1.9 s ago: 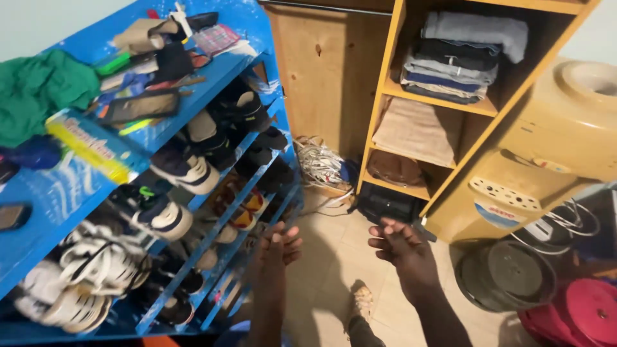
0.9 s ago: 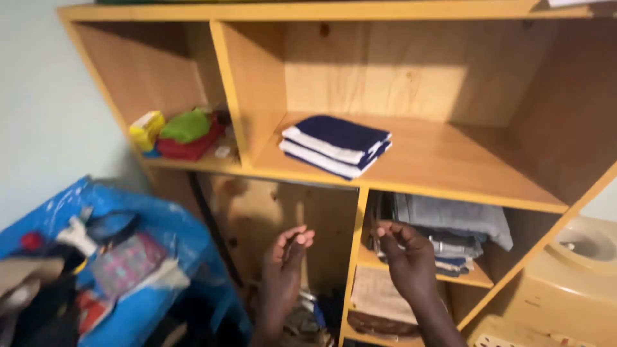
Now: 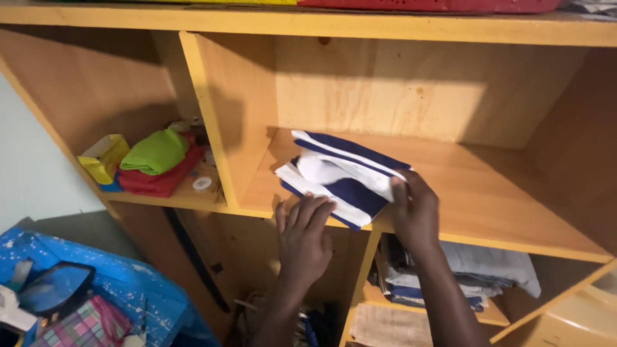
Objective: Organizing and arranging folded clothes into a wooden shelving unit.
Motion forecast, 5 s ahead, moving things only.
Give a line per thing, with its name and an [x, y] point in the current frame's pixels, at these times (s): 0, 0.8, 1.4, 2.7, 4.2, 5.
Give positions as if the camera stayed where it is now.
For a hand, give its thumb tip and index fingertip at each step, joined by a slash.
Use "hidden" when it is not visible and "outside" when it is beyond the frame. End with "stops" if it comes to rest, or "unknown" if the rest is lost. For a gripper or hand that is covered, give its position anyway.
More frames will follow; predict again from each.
navy and white folded cloth: [352, 161] [356, 221] [357, 249] outside hidden hidden
left hand: [320, 230]/[331, 204] [324, 238]/[314, 225] [311, 292]/[307, 268] outside unknown
right hand: [389, 184]/[389, 178] [432, 246]/[409, 239] [401, 254]/[392, 242] unknown

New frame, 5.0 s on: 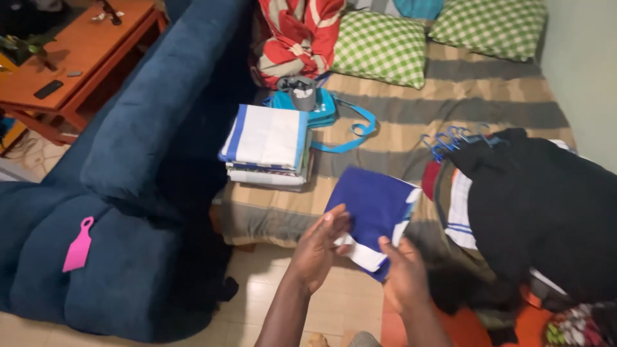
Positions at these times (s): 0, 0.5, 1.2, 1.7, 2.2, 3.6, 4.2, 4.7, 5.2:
navy and white folded cloth: [372, 218] [320, 113] [282, 99] [273, 127] [275, 128] hidden hidden hidden hidden
left hand: [329, 215]/[341, 207] [264, 160]/[284, 169] [262, 119]/[266, 116] [254, 150]/[255, 153] [255, 154]/[257, 159] [505, 243]/[512, 248] outside outside unknown
right hand: [377, 241]/[372, 238] [343, 138]/[338, 133] [308, 122]/[308, 119] [304, 156]/[306, 158] [302, 161]/[307, 155] outside outside outside unknown

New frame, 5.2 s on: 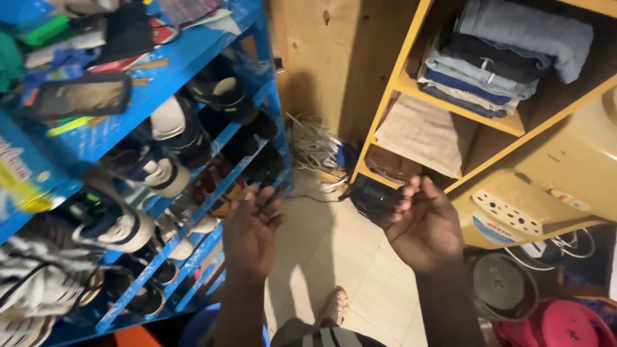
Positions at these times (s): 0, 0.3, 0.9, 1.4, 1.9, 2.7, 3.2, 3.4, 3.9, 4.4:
navy and white folded cloth: hidden hidden outside outside outside [341, 79] [240, 235] [195, 322] outside outside
left hand: [245, 199]/[252, 191] [288, 139]/[292, 133] outside outside outside [273, 104]/[293, 89] [207, 279]/[200, 268] outside outside outside
right hand: [426, 183]/[418, 188] [468, 141]/[457, 145] outside outside outside [373, 51]/[362, 50] [264, 187]/[245, 186] [217, 257]/[195, 257] outside outside

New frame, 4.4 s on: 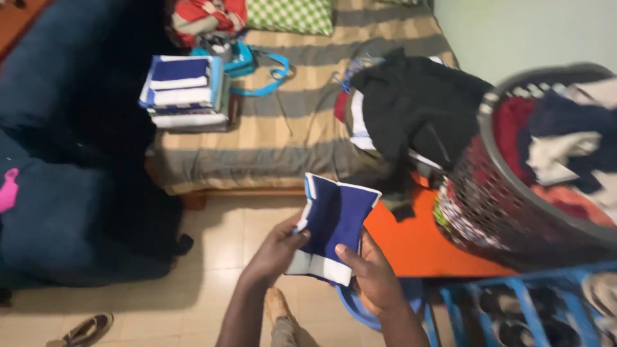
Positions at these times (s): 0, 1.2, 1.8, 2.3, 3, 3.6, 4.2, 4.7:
navy and white folded cloth: [334, 229] [177, 71] [183, 59] [197, 80] [196, 84] [193, 84] [197, 84] [194, 78]
left hand: [308, 232]/[317, 211] [151, 74]/[157, 68] [158, 61]/[165, 54] [172, 81]/[171, 82] [174, 82]/[168, 85] [176, 78]/[178, 83] [177, 83]/[179, 87] [178, 84]/[180, 88]
right hand: [342, 247]/[341, 221] [203, 81]/[201, 83] [206, 65]/[206, 67] [224, 94]/[231, 93] [227, 95]/[230, 96] [219, 94]/[224, 98] [227, 88]/[229, 90] [213, 76]/[218, 78]

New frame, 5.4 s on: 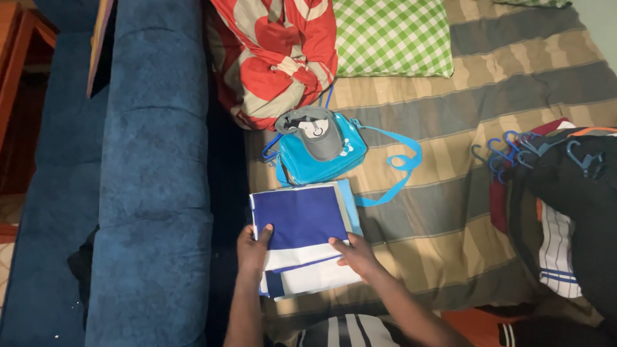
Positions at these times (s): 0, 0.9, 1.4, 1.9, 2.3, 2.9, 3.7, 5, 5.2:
navy and white folded cloth: [299, 226] [303, 238] [303, 238] hidden hidden hidden hidden hidden hidden
left hand: [271, 228]/[269, 229] [265, 280]/[264, 278] [344, 306]/[340, 300] outside outside outside unknown
right hand: [332, 240]/[331, 240] [351, 275]/[350, 271] outside outside outside outside unknown

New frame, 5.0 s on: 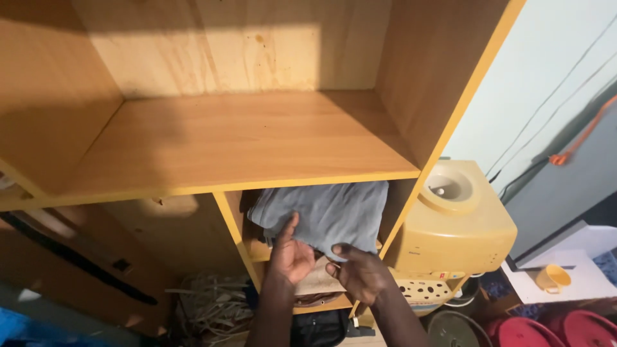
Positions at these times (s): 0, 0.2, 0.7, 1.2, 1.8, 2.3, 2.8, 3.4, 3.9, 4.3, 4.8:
gray folded trousers: [323, 216] [323, 221] [307, 255] [219, 278] [118, 154] [100, 134] [110, 123] [118, 125] stops
black folded trousers: [313, 205] [313, 205] [313, 205] [313, 205] [313, 205] [313, 205] [313, 205] [313, 205] [313, 205] [313, 205] [294, 231]
left hand: [286, 219]/[310, 210] [309, 230]/[316, 223] [262, 269]/[278, 252] [141, 300]/[142, 266] [59, 113]/[13, 84] [100, 157]/[98, 137] [115, 144]/[101, 123] [247, 242]/[238, 226] [299, 232]/[296, 225] [260, 228]/[269, 230] [276, 234]/[278, 220]
right hand: [343, 241]/[336, 236] [380, 227]/[352, 218] [398, 255]/[356, 237] [290, 276]/[276, 218] [137, 201]/[151, 138] [106, 184]/[108, 138] [124, 162]/[125, 123] [293, 256]/[292, 254] [362, 227]/[354, 228] [334, 213]/[337, 210] [326, 225]/[327, 223]

